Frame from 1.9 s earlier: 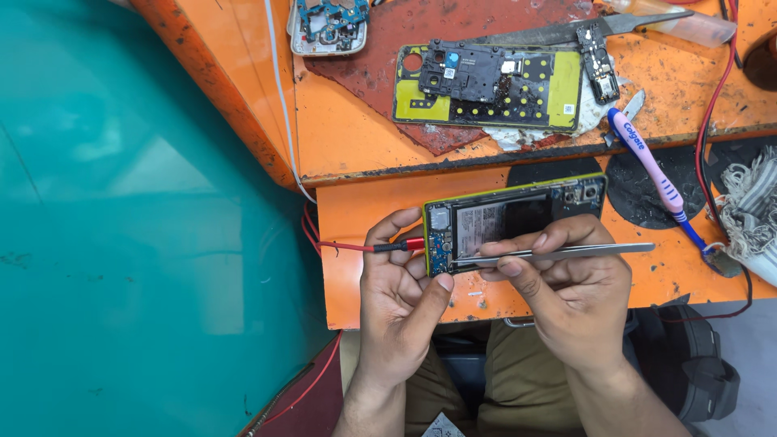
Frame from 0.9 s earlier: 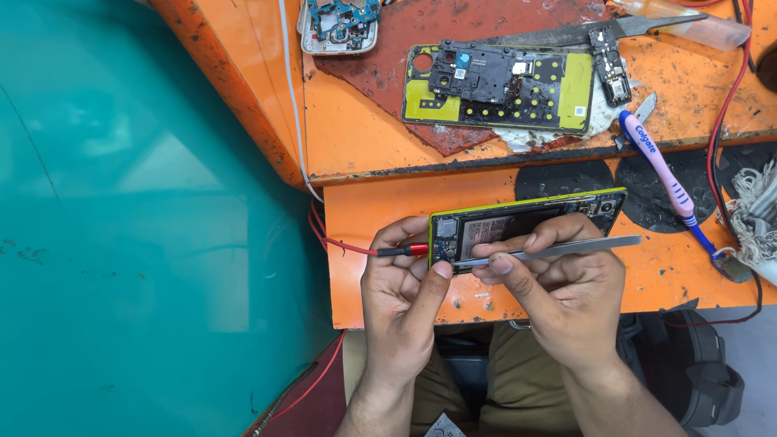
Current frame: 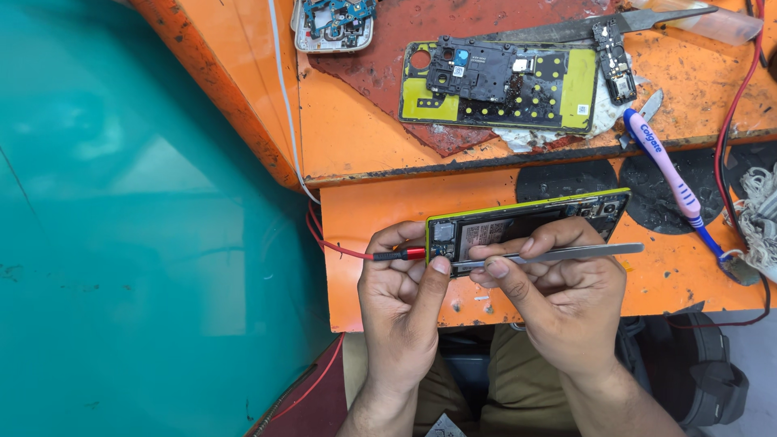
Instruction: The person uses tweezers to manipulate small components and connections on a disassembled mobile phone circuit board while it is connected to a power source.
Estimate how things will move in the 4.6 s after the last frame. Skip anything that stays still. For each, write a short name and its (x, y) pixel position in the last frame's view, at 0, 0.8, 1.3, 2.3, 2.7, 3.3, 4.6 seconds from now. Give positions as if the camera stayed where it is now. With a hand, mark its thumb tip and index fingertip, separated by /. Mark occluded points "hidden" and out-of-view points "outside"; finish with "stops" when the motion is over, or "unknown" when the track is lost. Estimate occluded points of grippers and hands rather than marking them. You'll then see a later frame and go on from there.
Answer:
metal tweezers: (550, 256) (549, 258) (550, 259) (553, 264) (560, 272) stops
left hand: (442, 262)/(422, 225) (442, 258)/(423, 230) (442, 259)/(422, 228) (429, 265)/(420, 218) (438, 267)/(422, 217) (449, 271)/(420, 220) (447, 277)/(420, 221)
right hand: (503, 262)/(528, 248) (501, 264)/(526, 251) (502, 264)/(527, 253) (507, 270)/(533, 256) (512, 273)/(538, 259) (510, 277)/(535, 261) (509, 279)/(534, 263)

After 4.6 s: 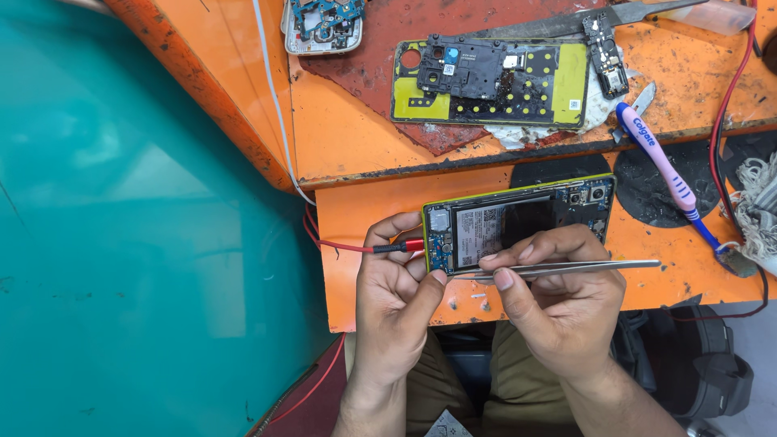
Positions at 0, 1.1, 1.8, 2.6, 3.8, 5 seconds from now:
metal tweezers: (555, 268) (550, 271) (550, 270) (547, 265) (546, 264) (546, 290)
right hand: (505, 271)/(528, 256) (500, 271)/(523, 259) (497, 271)/(520, 258) (499, 267)/(517, 260) (497, 268)/(516, 259) (490, 283)/(512, 276)

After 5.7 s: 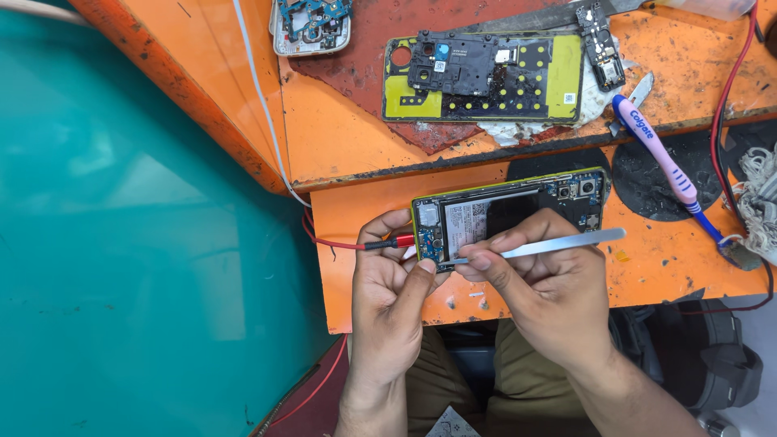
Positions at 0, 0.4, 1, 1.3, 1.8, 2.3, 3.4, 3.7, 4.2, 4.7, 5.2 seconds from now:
metal tweezers: (533, 249) (544, 260) (532, 276) (534, 295) (520, 245) (537, 263) (563, 296) (549, 297) (544, 302) (540, 301) (538, 300)
left hand: (430, 263)/(406, 213) (434, 260)/(410, 210) (433, 259)/(409, 210) (431, 264)/(407, 214) (430, 267)/(404, 218) (431, 268)/(402, 218) (421, 276)/(397, 223) stops
right hand: (485, 256)/(503, 249) (489, 273)/(510, 251) (491, 281)/(497, 274) (489, 289)/(497, 286) (489, 268)/(487, 251) (502, 276)/(508, 261) (501, 306)/(508, 306) (488, 304)/(500, 302) (487, 307)/(502, 305) (484, 303)/(502, 301) (482, 302)/(498, 300)

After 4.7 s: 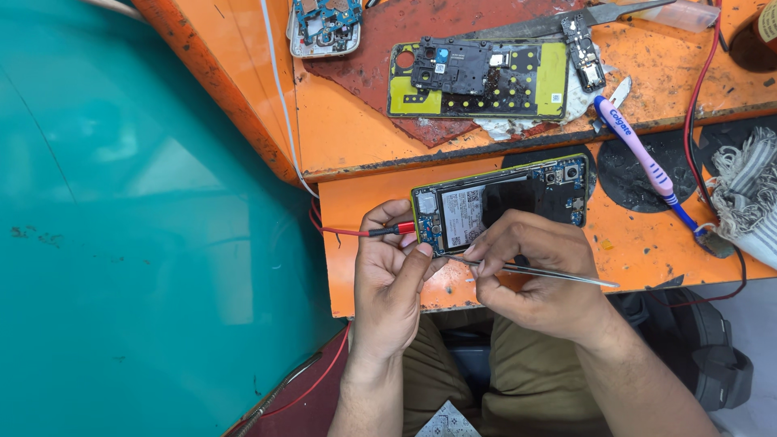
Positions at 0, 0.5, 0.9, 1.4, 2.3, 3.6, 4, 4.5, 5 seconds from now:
metal tweezers: (531, 271) (529, 270) (529, 271) (523, 287) (524, 286) (528, 280) (528, 282) (530, 272) (530, 271)
right hand: (480, 275)/(497, 271) (478, 274)/(493, 270) (477, 273)/(494, 269) (460, 280)/(490, 278) (465, 279)/(489, 275) (470, 274)/(493, 273) (468, 275)/(494, 272) (466, 268)/(490, 262) (470, 266)/(491, 261)

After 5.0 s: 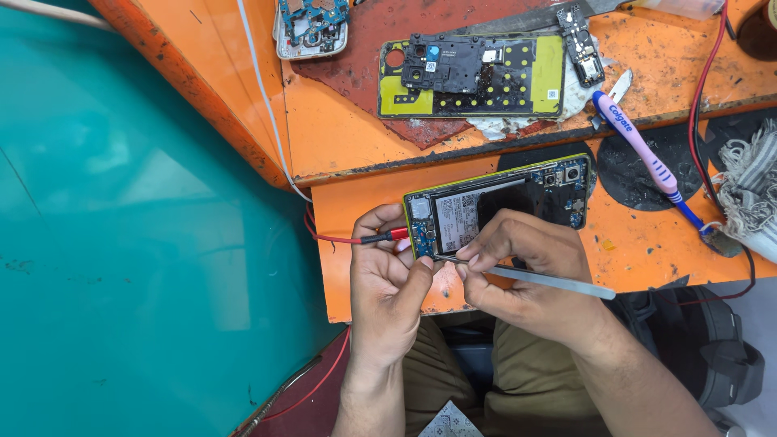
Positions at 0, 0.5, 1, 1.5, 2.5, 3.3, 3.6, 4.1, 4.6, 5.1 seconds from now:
opened smartphone with yellow-green frame: (495, 206) (495, 206) (497, 207) (495, 205) (495, 208) (495, 208) (494, 209) (494, 209) (495, 210) (577, 250)
metal tweezers: (526, 276) (526, 273) (528, 281) (525, 286) (528, 282) (535, 282) (529, 284) (528, 288) (528, 291) (586, 324)
left hand: (426, 258)/(397, 207) (434, 261)/(399, 208) (431, 261)/(397, 208) (432, 263)/(394, 207) (430, 261)/(385, 205) (432, 260)/(387, 203) (431, 261)/(386, 203) (433, 264)/(384, 204) (432, 268)/(381, 205) (493, 280)/(460, 215)
right hand: (464, 270)/(485, 266) (466, 270)/(487, 266) (464, 280)/(490, 275) (464, 282)/(490, 277) (460, 280)/(489, 274) (465, 285)/(494, 277) (464, 285)/(491, 276) (461, 284)/(489, 277) (460, 286)/(490, 280) (521, 308)/(544, 305)

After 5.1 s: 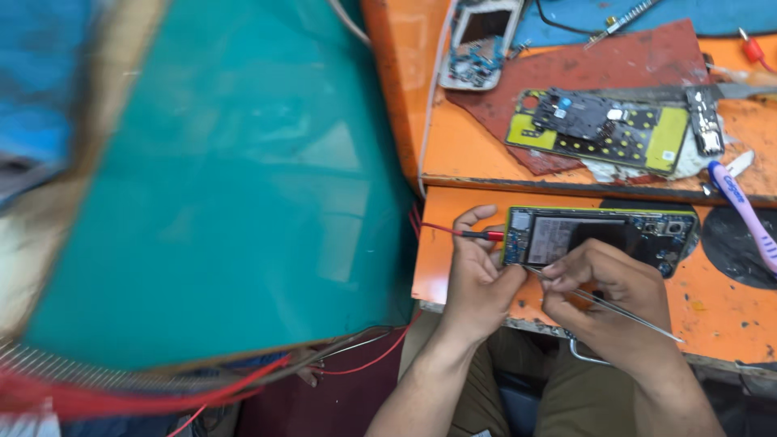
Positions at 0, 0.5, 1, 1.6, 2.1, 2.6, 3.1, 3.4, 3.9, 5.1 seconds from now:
opened smartphone with yellow-green frame: (597, 240) (583, 226) (534, 205) (531, 207) (528, 210) (524, 207) stops
metal tweezers: (605, 305) (592, 276) (550, 262) (547, 272) (546, 277) (548, 274) stops
left hand: (519, 267)/(492, 209) (518, 256)/(488, 200) (475, 244)/(440, 190) (466, 252)/(429, 195) (459, 254)/(422, 196) (462, 258)/(423, 197) (462, 256)/(424, 197) (460, 254)/(424, 197) (460, 251)/(423, 197) (458, 259)/(429, 195)
right hand: (545, 291)/(566, 287) (544, 271)/(559, 270) (502, 260)/(518, 256) (492, 269)/(514, 265) (488, 274)/(509, 270) (491, 272)/(512, 267) stops

